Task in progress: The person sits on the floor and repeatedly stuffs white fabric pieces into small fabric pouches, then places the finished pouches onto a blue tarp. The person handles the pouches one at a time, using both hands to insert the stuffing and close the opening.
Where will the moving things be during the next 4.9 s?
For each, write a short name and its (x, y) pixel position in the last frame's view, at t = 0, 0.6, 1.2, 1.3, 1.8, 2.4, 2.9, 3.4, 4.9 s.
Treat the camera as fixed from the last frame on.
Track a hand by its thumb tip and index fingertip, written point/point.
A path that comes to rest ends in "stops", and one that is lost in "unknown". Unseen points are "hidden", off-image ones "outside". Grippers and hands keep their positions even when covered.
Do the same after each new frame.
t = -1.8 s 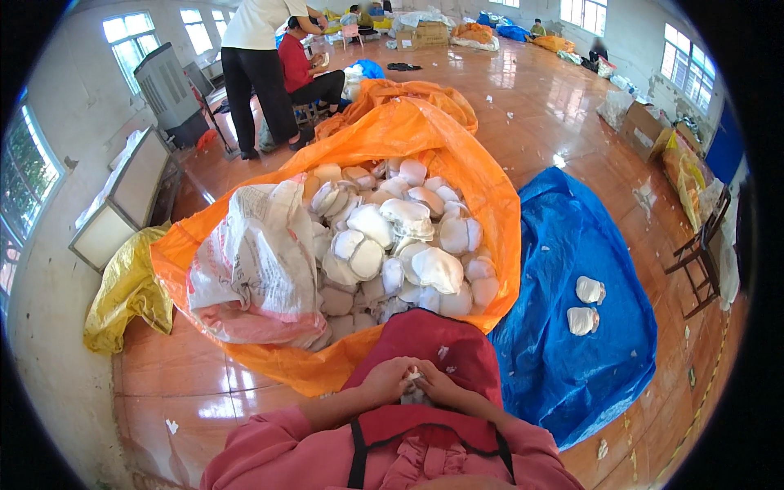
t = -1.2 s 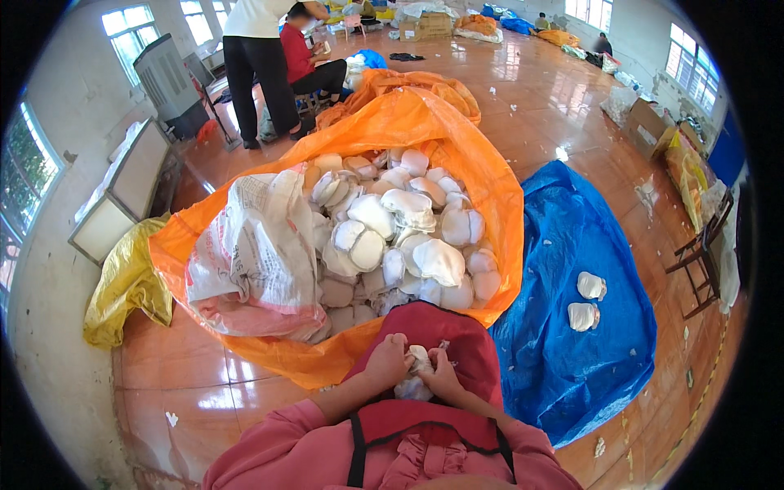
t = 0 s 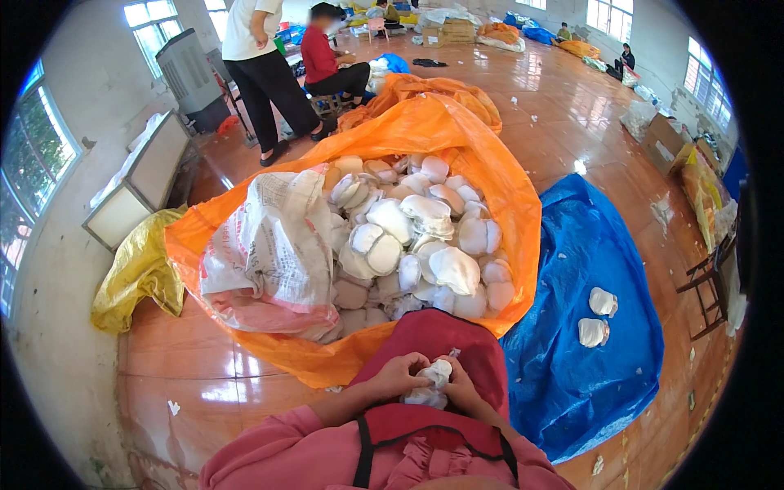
white and grey plush doll skin with face: (430, 383) (438, 371) (439, 370) (436, 370) (433, 368) (441, 378) (446, 382) (439, 374) (441, 360)
left hand: (429, 381)/(430, 368) (429, 377)/(431, 367) (438, 364)/(437, 354) (434, 364)/(432, 353) (446, 379)/(444, 375) (440, 367)/(433, 357) (447, 381)/(435, 369) (437, 371)/(438, 361) (428, 364)/(425, 354)
right hand: (432, 387)/(434, 360) (429, 373)/(440, 358) (432, 369)/(441, 350) (431, 370)/(438, 350) (432, 364)/(432, 356) (445, 364)/(452, 354) (455, 363)/(463, 360) (443, 368)/(444, 353) (469, 366)/(473, 351)

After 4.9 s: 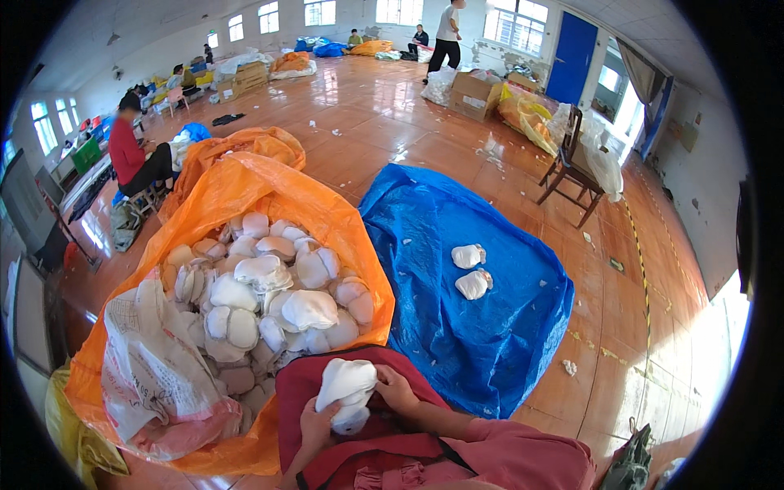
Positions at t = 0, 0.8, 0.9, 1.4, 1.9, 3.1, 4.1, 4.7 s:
white and grey plush doll skin with face: (347, 392) (349, 400) (353, 399) (360, 388) (349, 405) (355, 401) (326, 378) (336, 378)
left hand: (336, 402)/(329, 395) (323, 401)/(324, 392) (328, 400)/(325, 387) (358, 388)/(337, 364) (337, 394)/(325, 381) (345, 388)/(345, 381) (305, 375)/(303, 368) (307, 372)/(318, 361)
right hand: (374, 382)/(369, 369) (365, 418)/(355, 395) (362, 414)/(353, 391) (368, 395)/(356, 373) (363, 395)/(356, 379) (356, 375)/(356, 366) (363, 387)/(357, 386) (367, 392)/(360, 389)

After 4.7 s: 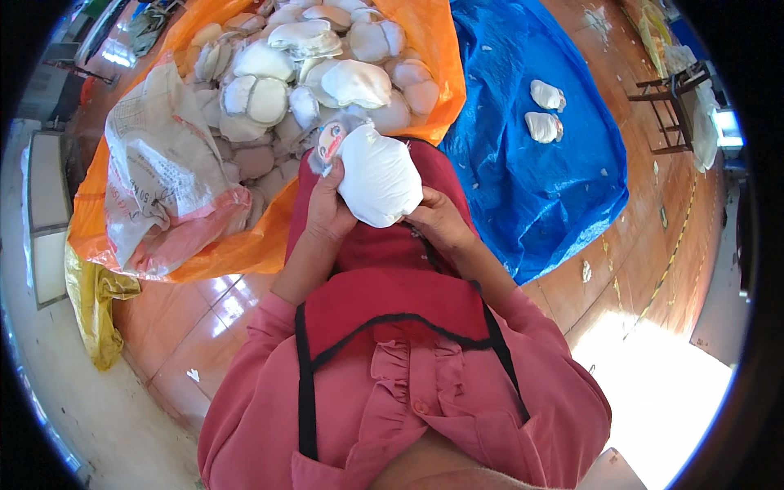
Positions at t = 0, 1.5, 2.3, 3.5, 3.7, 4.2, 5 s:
white and grey plush doll skin with face: (371, 173) (385, 193) (384, 168) (555, 137) stops
left hand: (336, 159)/(353, 146) (380, 174)/(373, 158) (372, 164)/(375, 152) (425, 219)/(435, 210) (496, 296)/(527, 302) (617, 372)/(634, 372) (539, 233)/(561, 231)
right hand: (405, 202)/(397, 194) (411, 183)/(401, 176) (401, 196)/(397, 174) (557, 151)/(557, 154) (517, 162)/(521, 159) (420, 119)/(421, 109) (394, 82)/(395, 78)

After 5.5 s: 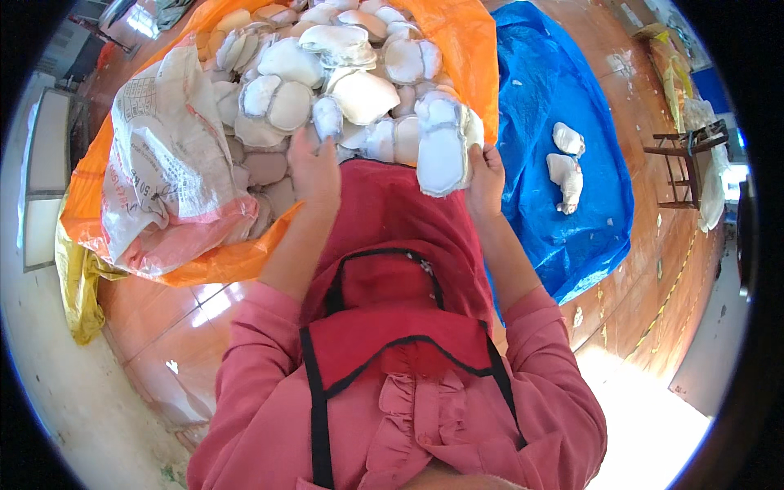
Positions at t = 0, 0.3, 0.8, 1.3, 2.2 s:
inside-out white pouch with grey seams: (446, 147) (428, 165) (396, 193) (370, 244) (364, 248)
left hand: (336, 145)/(317, 135) (365, 170)/(360, 155) (370, 188)/(358, 166) (364, 227)/(343, 208) (365, 232)/(345, 216)
right hand: (473, 146)/(467, 143) (460, 163)/(454, 157) (430, 190)/(410, 177) (398, 189)/(392, 176) (382, 217)/(385, 205)

